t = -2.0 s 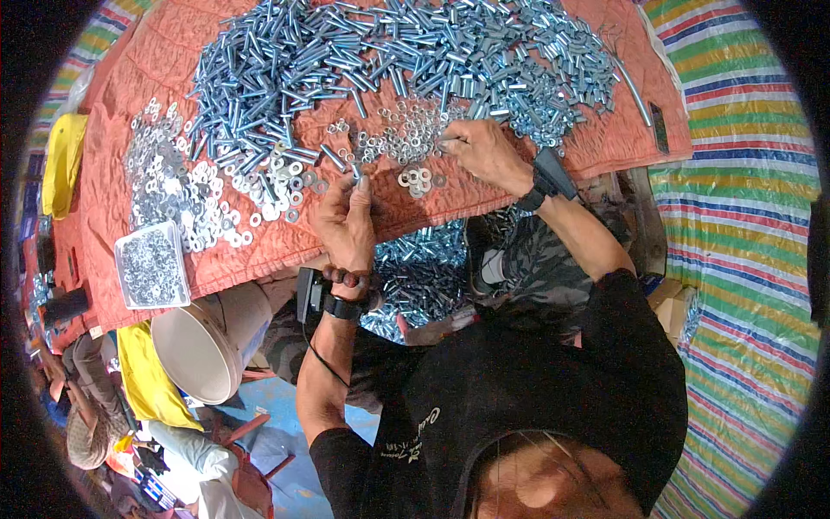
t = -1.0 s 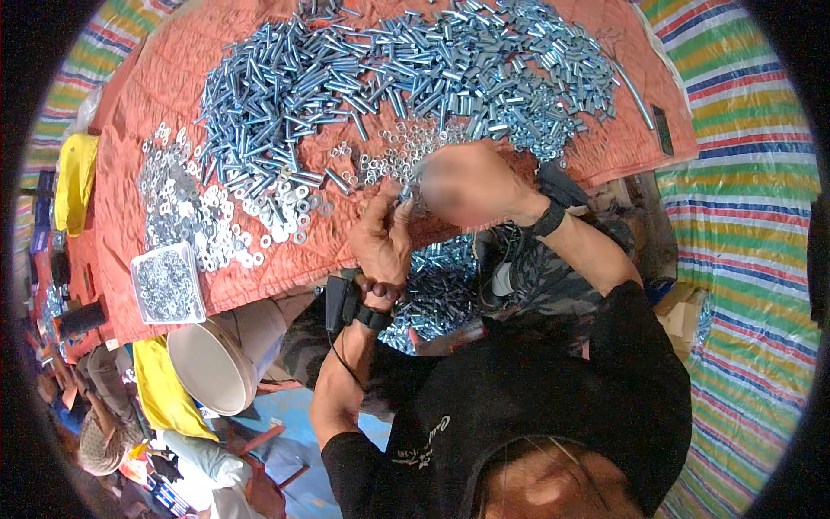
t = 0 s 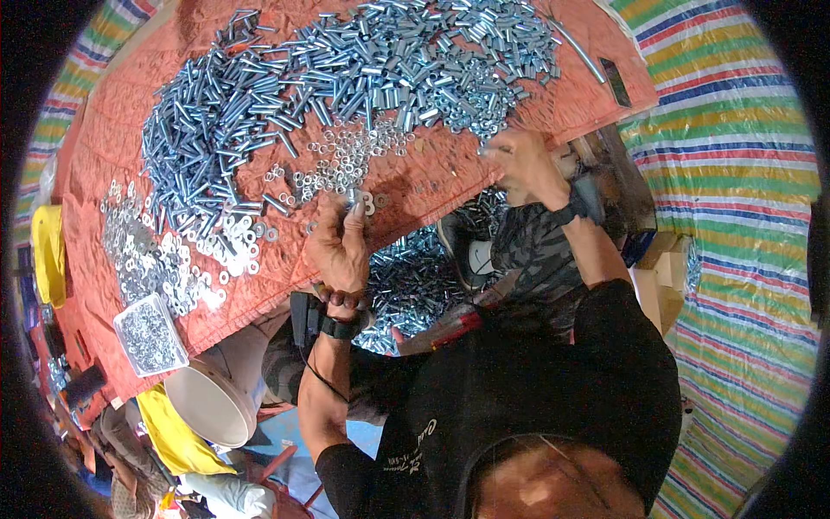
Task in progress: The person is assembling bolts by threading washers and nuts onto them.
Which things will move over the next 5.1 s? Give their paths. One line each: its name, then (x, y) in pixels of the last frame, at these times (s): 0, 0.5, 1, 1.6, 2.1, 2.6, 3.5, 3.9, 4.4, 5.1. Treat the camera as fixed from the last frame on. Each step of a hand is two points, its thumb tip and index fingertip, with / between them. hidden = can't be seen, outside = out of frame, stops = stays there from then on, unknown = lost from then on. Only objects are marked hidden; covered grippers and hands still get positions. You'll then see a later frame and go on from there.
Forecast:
silver-blue bolt: (351, 197) (376, 195) (376, 200) (373, 198) (362, 198) (352, 197) (414, 239) hidden hidden hidden
small silver washers: (353, 196) (377, 194) hidden hidden hidden hidden hidden hidden hidden hidden
small hex nut: (484, 152) (439, 155) (378, 193) (377, 190) (365, 192) (353, 194) hidden hidden hidden hidden
left hand: (357, 206)/(357, 198) (381, 205)/(375, 197) (377, 208)/(372, 203) (361, 219)/(361, 199) (363, 210)/(356, 209) (355, 203)/(347, 205) (409, 239)/(406, 225) (331, 211)/(322, 186) (350, 226)/(354, 203) (351, 217)/(342, 197)
right hand: (484, 151)/(488, 146) (446, 159)/(449, 153) (394, 195)/(376, 179) (381, 189)/(386, 191) (386, 197)/(385, 213) (370, 221)/(363, 196) (369, 124)/(389, 122) (361, 159)/(369, 151) (402, 136)/(392, 125) (390, 169)/(380, 156)

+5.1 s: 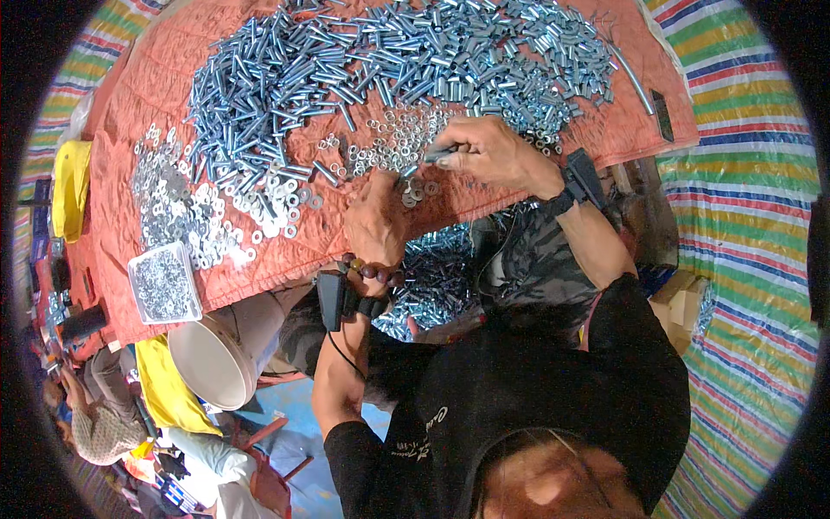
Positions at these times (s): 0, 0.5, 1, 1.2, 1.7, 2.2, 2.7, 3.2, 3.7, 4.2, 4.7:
silver-blue bolt: (407, 173) (408, 184) (342, 171) (332, 173) (330, 172) (339, 173) (352, 175) (354, 177) (356, 178) (365, 177) (408, 182)
short metal sleeve: (437, 154) (425, 177) (342, 171) (332, 173) (331, 174) hidden hidden hidden hidden hidden hidden
small silver washers: hidden hidden hidden hidden hidden (432, 153) (431, 156) (431, 152) (425, 159) (425, 176) (420, 176)
left hand: (400, 197)/(395, 176) (409, 203)/(410, 179) (355, 177)/(363, 176) (347, 178)/(356, 177) (344, 180)/(359, 177) (350, 180)/(358, 172) (361, 181)/(371, 177) (362, 181)/(372, 178) (363, 181)/(373, 176) (373, 180)/(379, 171) (407, 187)/(404, 176)
right hand: (448, 158)/(440, 144) (431, 185)/(427, 172) (438, 172)/(440, 161) (431, 188)/(436, 176) (430, 150)/(432, 145) (439, 153)/(441, 150) (436, 156)/(437, 153) (437, 153)/(438, 150) (433, 163)/(432, 157) (432, 178)/(433, 168) (432, 165)/(431, 168)

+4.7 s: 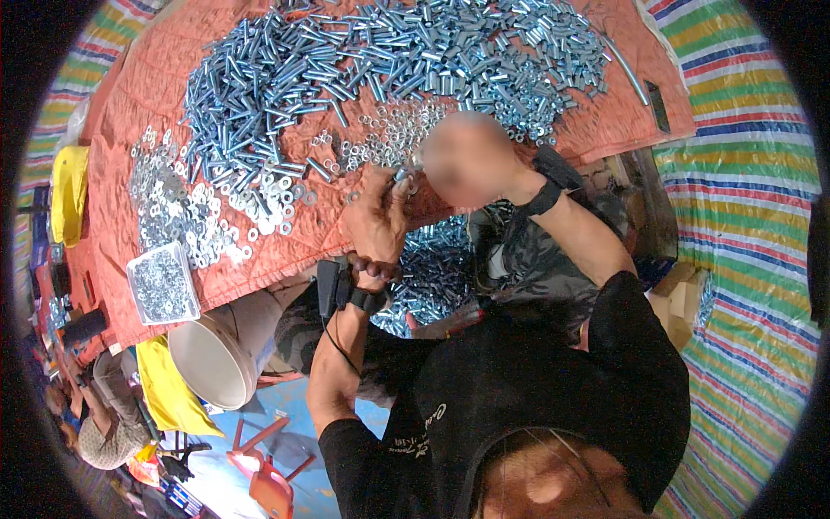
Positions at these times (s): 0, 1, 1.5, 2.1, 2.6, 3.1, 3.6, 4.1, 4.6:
silver-blue bolt: (399, 176) (399, 173) (405, 175) (407, 175) (419, 176) (417, 184) (416, 180) (405, 176) hidden
small hex nut: hidden hidden hidden (505, 136) (462, 141) (442, 157) (421, 175) (409, 172) hidden
left hand: (399, 182)/(395, 171) (406, 177)/(407, 179) (409, 181)/(407, 178) (413, 182)/(410, 178) (425, 183)/(417, 184) (424, 189)/(418, 188) (413, 191)/(408, 182) (409, 182)/(398, 178) (417, 194)/(410, 187)
right hand: (423, 159)/(422, 162) (495, 123)/(497, 116) (502, 134)/(506, 125) (509, 143)/(511, 131) (468, 140)/(468, 142) (434, 183)/(435, 172) (428, 176)/(441, 173) (442, 174)/(427, 182) (472, 118)/(480, 118)

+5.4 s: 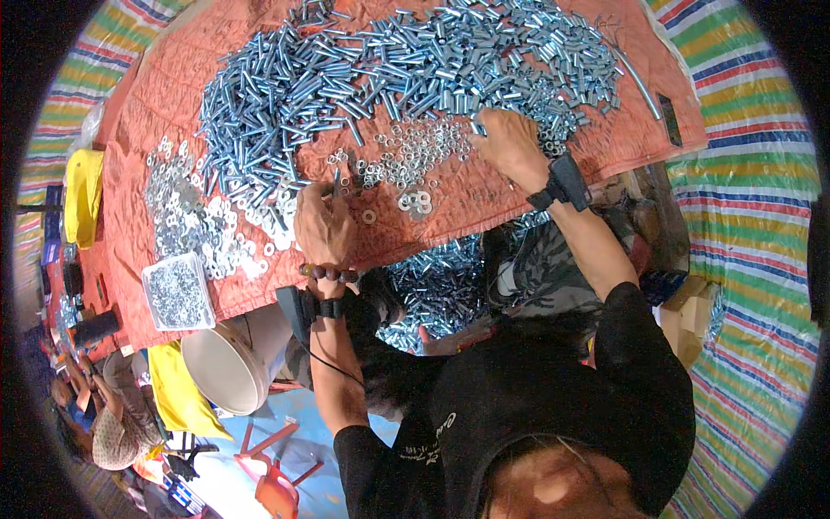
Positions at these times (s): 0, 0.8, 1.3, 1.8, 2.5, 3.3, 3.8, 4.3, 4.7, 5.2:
silver-blue bolt: (336, 183) (414, 184) (407, 189) (415, 184) (317, 190) (320, 196) (343, 191) (378, 200) (391, 202) (409, 209)
short metal sleeve: (479, 127) (426, 156) (422, 167) (418, 177) (320, 190) hidden hidden hidden hidden hidden
left hand: (339, 195)/(326, 188) (410, 197)/(405, 192) (405, 200)/(397, 194) (409, 207)/(404, 198) (325, 193)/(333, 181) (325, 196)/(336, 195) (351, 195)/(357, 193) (384, 201)/(380, 196) (398, 208)/(392, 195) (416, 213)/(412, 199)
right hand: (476, 137)/(488, 128) (434, 161)/(414, 145) (438, 164)/(424, 140) (424, 189)/(416, 166) (441, 186)/(438, 178) (435, 199)/(433, 189) (435, 199)/(429, 187) (435, 201)/(440, 194) (437, 183)/(440, 180) (429, 194)/(433, 196)

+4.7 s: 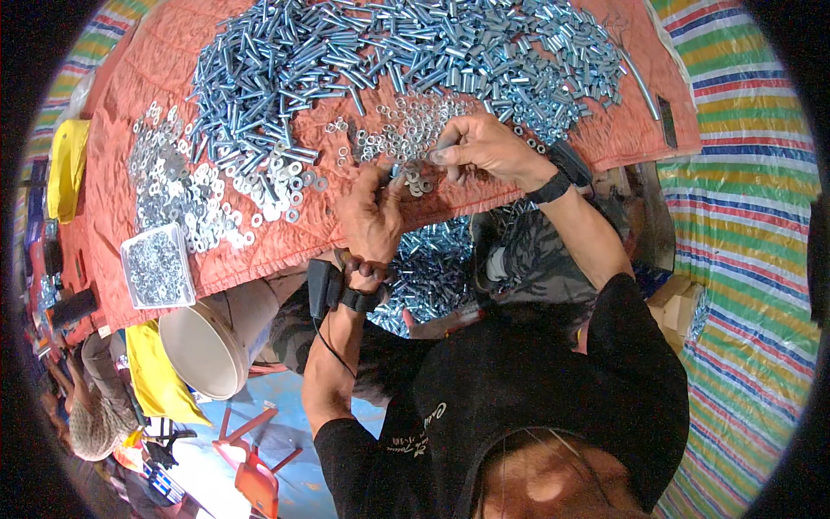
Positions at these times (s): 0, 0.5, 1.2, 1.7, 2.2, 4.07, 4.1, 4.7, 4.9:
silver-blue bolt: (394, 173) (413, 179) (419, 183) (440, 177) (442, 174) (451, 187) (451, 189) (444, 177) (435, 173)
small silver washers: (433, 156) hidden hidden (441, 176) (443, 173) hidden hidden hidden hidden
small hex nut: hidden hidden hidden (493, 138) (486, 145) (456, 185) (456, 187) (450, 173) (440, 169)
left hand: (399, 180)/(394, 167) (417, 186)/(415, 172) (430, 188)/(424, 179) (445, 186)/(444, 178) (446, 181)/(439, 179) (458, 201)/(448, 193) (458, 205)/(451, 201) (443, 188)/(434, 181) (439, 182)/(431, 174)
right hand: (440, 158)/(443, 156) (433, 167)/(436, 170) (434, 168)/(438, 171) (496, 142)/(499, 141) (487, 150)/(483, 143) (466, 188)/(459, 172) (468, 191)/(460, 175) (468, 168)/(463, 165) (475, 176)/(458, 164)

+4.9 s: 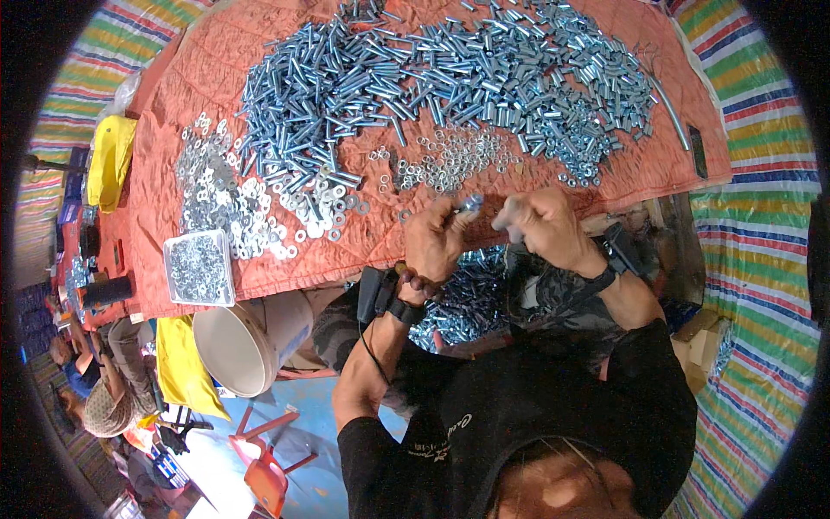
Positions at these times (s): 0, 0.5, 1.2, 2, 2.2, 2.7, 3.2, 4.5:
silver-blue bolt: (469, 204) (465, 200) (492, 236) hidden hidden hidden hidden hidden
silver-blue bolt: (398, 131) (398, 131) (398, 131) (398, 131) (398, 131) (405, 129) (412, 128) (439, 163)
short metal sleeve: hidden hidden hidden hidden hidden hidden (478, 114) (454, 158)
small hex nut: (475, 200) (469, 198) (497, 235) hidden hidden hidden hidden hidden
left hand: (473, 213)/(466, 204) (466, 208)/(459, 203) (489, 244)/(482, 236) (440, 217)/(431, 212) (410, 182)/(407, 175) (406, 132)/(384, 141) (421, 136)/(413, 129) (433, 164)/(440, 178)
right hand: (505, 210)/(491, 197) (493, 223)/(484, 213) (508, 175)/(510, 180) (467, 210)/(470, 201) (471, 205)/(473, 197) (493, 157)/(496, 154) (476, 122)/(485, 120) (456, 165)/(455, 157)

